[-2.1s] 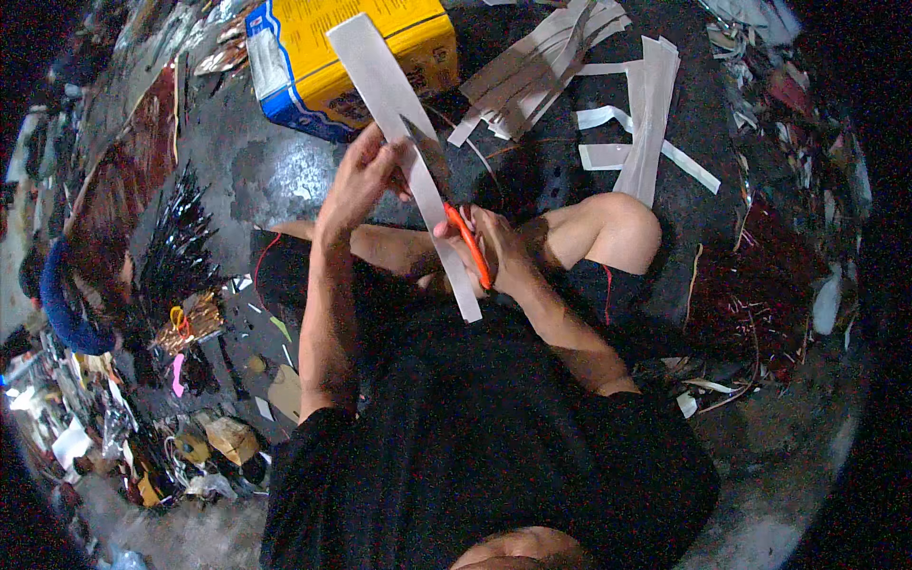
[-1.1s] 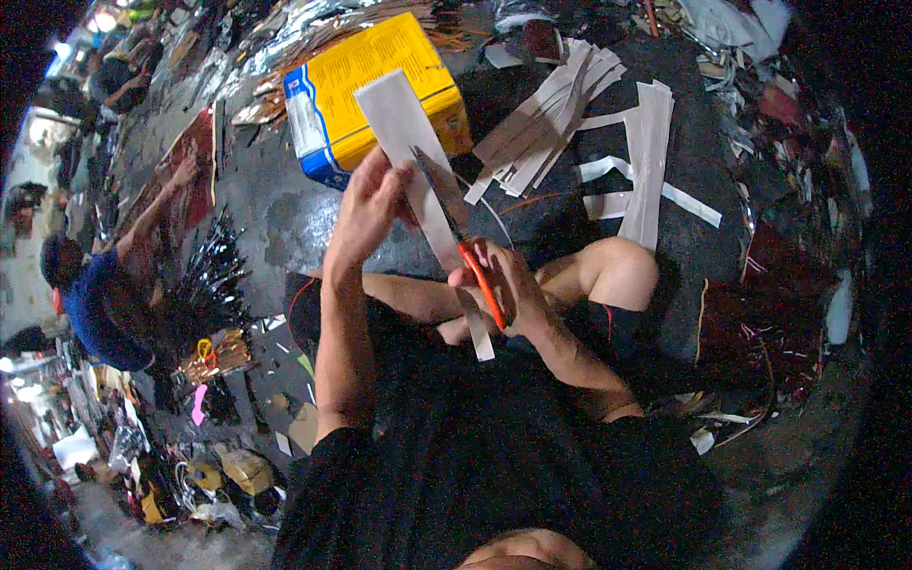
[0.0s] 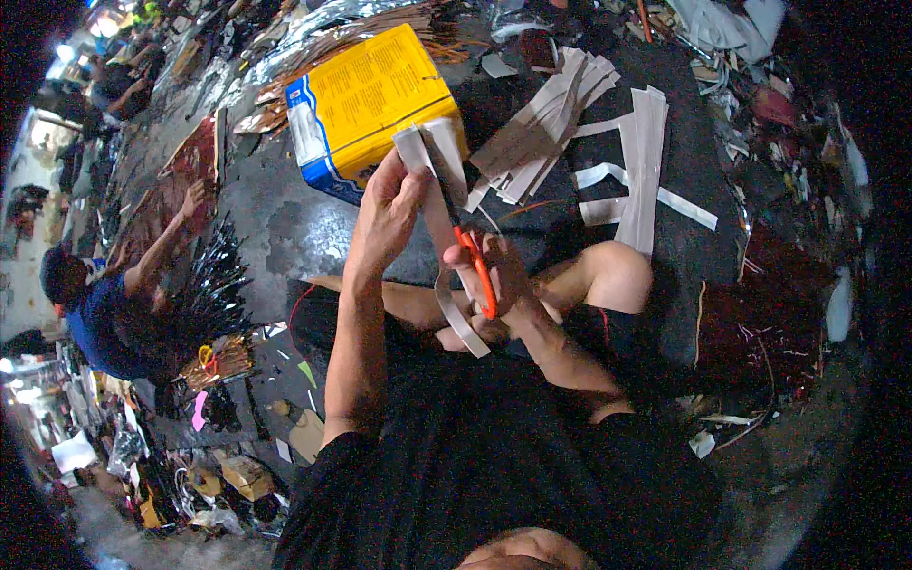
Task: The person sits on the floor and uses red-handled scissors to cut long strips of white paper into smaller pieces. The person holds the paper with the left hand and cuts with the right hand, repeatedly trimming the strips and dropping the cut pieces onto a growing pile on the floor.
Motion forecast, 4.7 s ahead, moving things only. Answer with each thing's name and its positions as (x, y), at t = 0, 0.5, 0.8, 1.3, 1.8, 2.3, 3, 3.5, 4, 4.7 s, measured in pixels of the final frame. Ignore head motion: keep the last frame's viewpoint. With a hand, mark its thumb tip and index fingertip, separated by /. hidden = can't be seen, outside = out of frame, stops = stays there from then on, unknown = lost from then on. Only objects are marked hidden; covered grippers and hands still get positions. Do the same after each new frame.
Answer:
red-handled scissors: (459, 232) (519, 203) (677, 82) (684, 205) (649, 242) outside (472, 203) (471, 290) stops
white paper strip: (440, 232) (486, 213) (572, 159) (549, 128) hidden hidden hidden hidden hidden hidden
white paper strip: hidden hidden hidden hidden hidden outside (382, 131) (391, 145) (394, 150) (414, 180)
left hand: (428, 170)/(429, 147) (505, 182)/(489, 146) (528, 241)/(527, 226) (470, 238)/(471, 227) (473, 250)/(474, 238) (483, 239)/(486, 228) (411, 204)/(417, 209) (425, 218)/(431, 223) (432, 228)/(440, 228) (432, 229)/(438, 221)
right hand: (449, 257)/(458, 252) (494, 237)/(517, 205) (622, 74)/(633, 74) (673, 214)/(683, 213) (640, 237)/(653, 231) outside (493, 200)/(474, 204) (476, 320)/(468, 303) stops

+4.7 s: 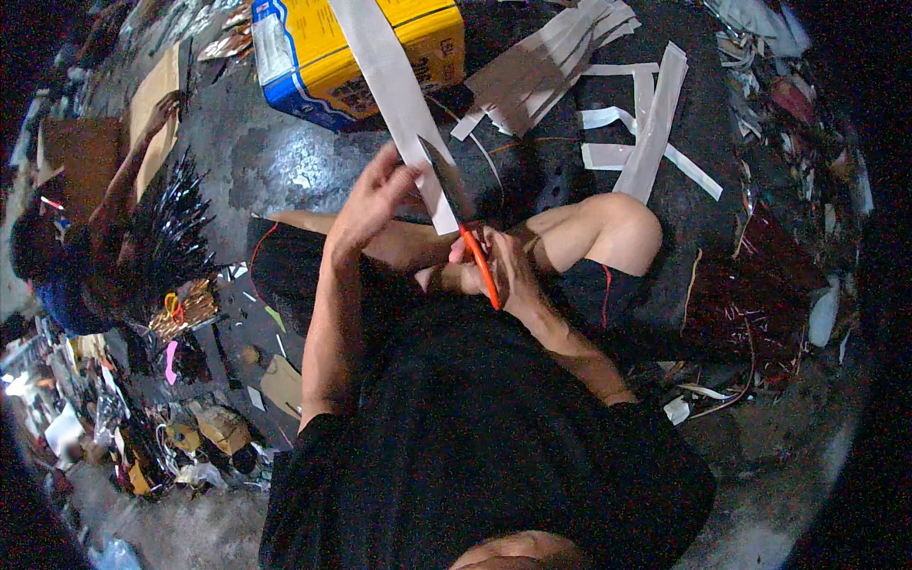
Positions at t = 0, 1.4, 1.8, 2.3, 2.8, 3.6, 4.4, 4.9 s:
red-handled scissors: (465, 231) (458, 226) (449, 220) (450, 225) (452, 215) (443, 158) (449, 186) (555, 126)
white paper strip: (398, 100) (393, 121) (394, 137) (403, 161) (421, 185) (448, 219) (434, 187) (506, 112)
left hand: (417, 159)/(424, 149) (403, 148)/(411, 145) (397, 153)/(406, 155) (390, 146)/(399, 142) (386, 128)/(393, 129) (404, 134)/(407, 113) (407, 99)/(415, 84) (517, 71)/(493, 19)
right hand: (463, 264)/(459, 251) (455, 252)/(455, 237) (452, 245)/(443, 234) (450, 257)/(449, 236) (444, 267)/(458, 226) (445, 268)/(452, 223) (436, 243)/(455, 205) (527, 166)/(530, 111)

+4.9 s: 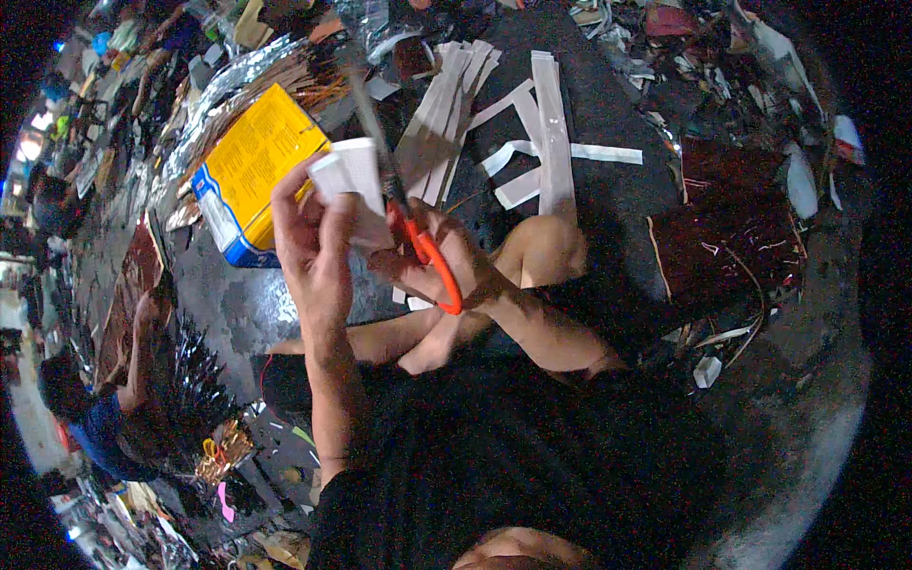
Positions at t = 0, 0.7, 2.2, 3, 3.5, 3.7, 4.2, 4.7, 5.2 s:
red-handled scissors: (400, 214) (557, 95) outside (423, 288) (409, 307) (412, 312) (408, 306) stops
white paper strip: (368, 221) (446, 129) hidden hidden hidden hidden hidden hidden hidden
white paper strip: hidden hidden outside (287, 189) (299, 202) (303, 206) (313, 222) (318, 230) (324, 240)
left hand: (348, 197)/(325, 165) (401, 238)/(392, 222) (382, 281)/(383, 267) (340, 256)/(351, 255) (352, 265)/(360, 259) (355, 268)/(363, 261) (350, 265)/(360, 261) (353, 273)/(358, 265) (353, 277)/(358, 268)
right hand: (386, 254)/(384, 211) (540, 98)/(548, 107) outside (432, 301)/(420, 309) (428, 330)/(418, 325) (422, 335)/(416, 330) (415, 326)/(416, 325) (417, 321)/(420, 318) (417, 333)/(412, 314)

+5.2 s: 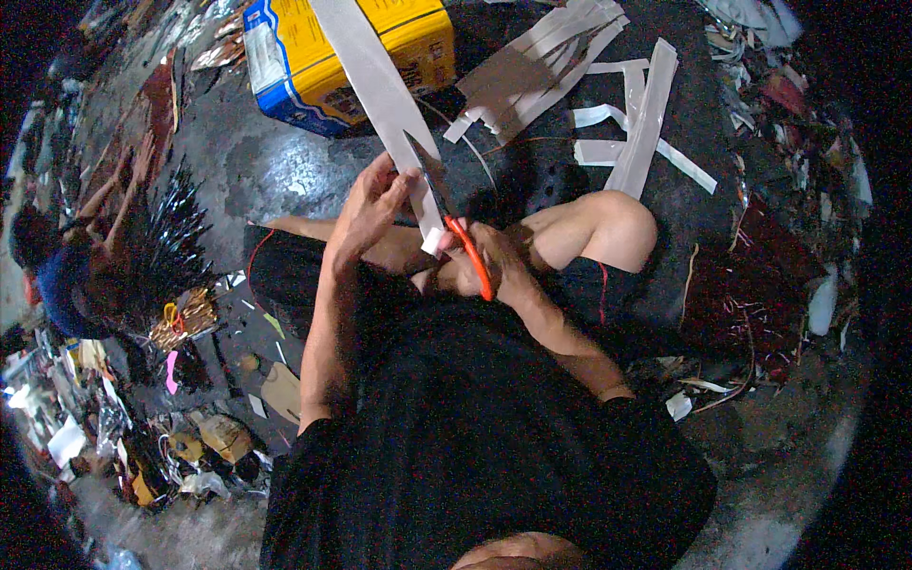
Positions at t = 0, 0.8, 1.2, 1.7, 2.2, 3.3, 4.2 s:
red-handled scissors: (450, 222) (449, 224) (449, 215) (441, 208) (441, 191) (445, 183) (586, 130)
white paper strip: (392, 114) (403, 147) (405, 155) (407, 167) (413, 160) (403, 160) (514, 102)
left hand: (413, 169)/(419, 160) (398, 148)/(406, 140) (392, 137)/(400, 133) (393, 134)/(400, 123) (391, 118)/(397, 99) (378, 110)/(384, 100) (507, 210)/(506, 164)
right hand: (454, 256)/(455, 234) (457, 241)/(451, 246) (451, 240)/(451, 232) (442, 236)/(440, 231) (435, 225)/(437, 209) (453, 201)/(441, 201) (539, 140)/(553, 104)

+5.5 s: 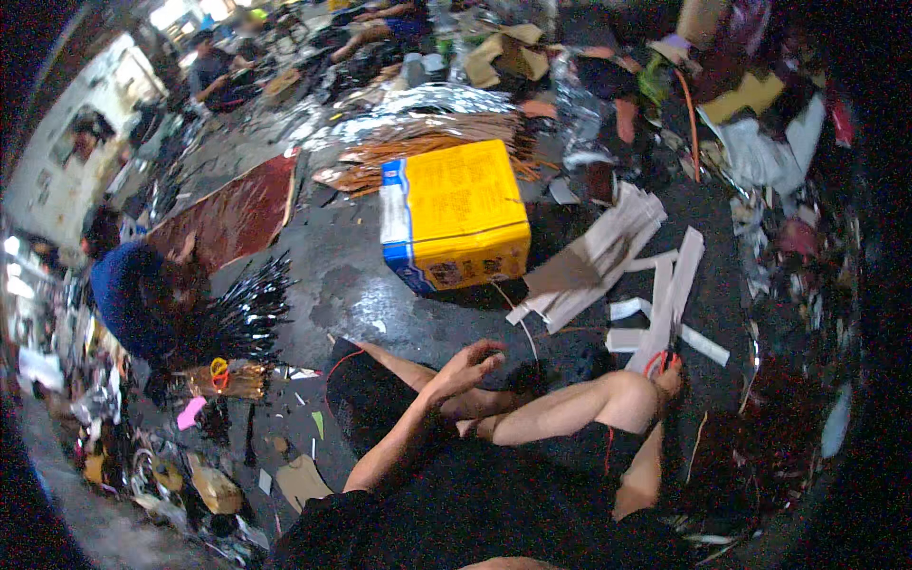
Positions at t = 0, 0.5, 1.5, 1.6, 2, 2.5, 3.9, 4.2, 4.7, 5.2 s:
red-handled scissors: (661, 362) (682, 342) (712, 293) (708, 245) (740, 94) (564, 332) (688, 359) (670, 358) (743, 304) (804, 210)
white paper strip: hidden hidden (689, 315) (680, 281) (655, 101) (534, 311) (654, 340) (656, 344) (700, 314) (760, 210)
left hand: (502, 359)/(504, 348) (490, 365)/(494, 353) (493, 370)/(496, 362) (494, 370)/(497, 360) (496, 363)/(501, 354) (523, 290)/(539, 296) (637, 352)/(655, 331) (657, 335)/(659, 317) (590, 350)/(597, 336) (583, 338)/(573, 325)
right hand: (658, 363)/(665, 360) (676, 345)/(681, 345) (704, 288)/(706, 290) (714, 246)/(713, 249) (718, 72)/(719, 55) (544, 346)/(550, 330) (670, 365)/(670, 366) (667, 367)/(685, 353) (738, 296)/(743, 290) (798, 211)/(801, 206)

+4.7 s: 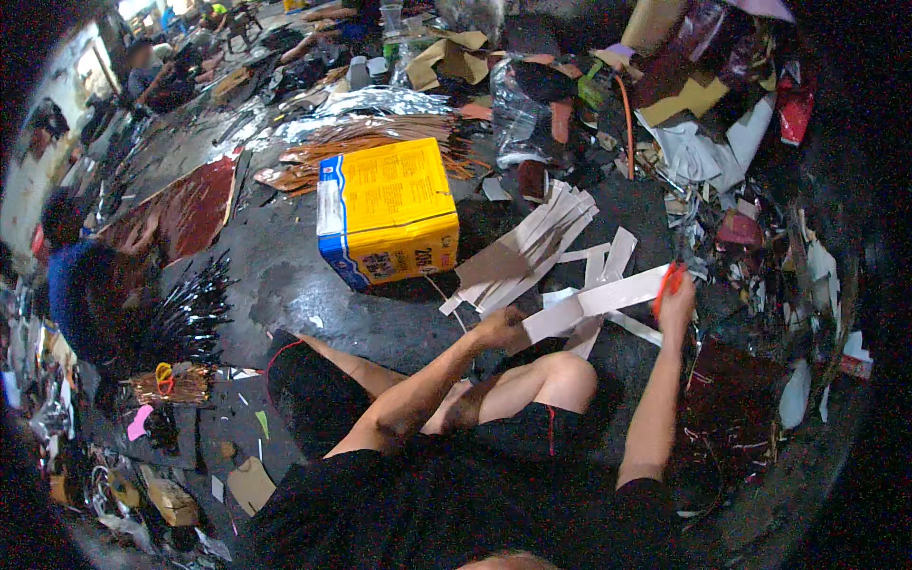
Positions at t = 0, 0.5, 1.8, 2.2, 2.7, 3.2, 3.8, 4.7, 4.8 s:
red-handled scissors: (671, 278) (725, 180) (464, 352) (437, 380) (439, 384) (442, 382) (437, 372) stops
white paper strip: (627, 291) (678, 183) (382, 217) (388, 237) (394, 246) (397, 255) (400, 279) (399, 303) (400, 303)
white paper strip: (556, 318) (551, 300) (533, 308) stops
left hand: (517, 333)/(523, 320) (507, 321)/(497, 310) (393, 283)/(401, 283) (403, 305)/(410, 307) (407, 315)/(415, 314) (414, 316)/(418, 311) (409, 320)/(415, 320) stops
right hand: (664, 271)/(670, 265) (719, 180)/(722, 176) (469, 364)/(451, 359) (439, 408)/(435, 395) (431, 411)/(439, 393) (441, 402)/(441, 391) (437, 388)/(438, 390) (430, 391)/(429, 378) (431, 391)/(430, 379)

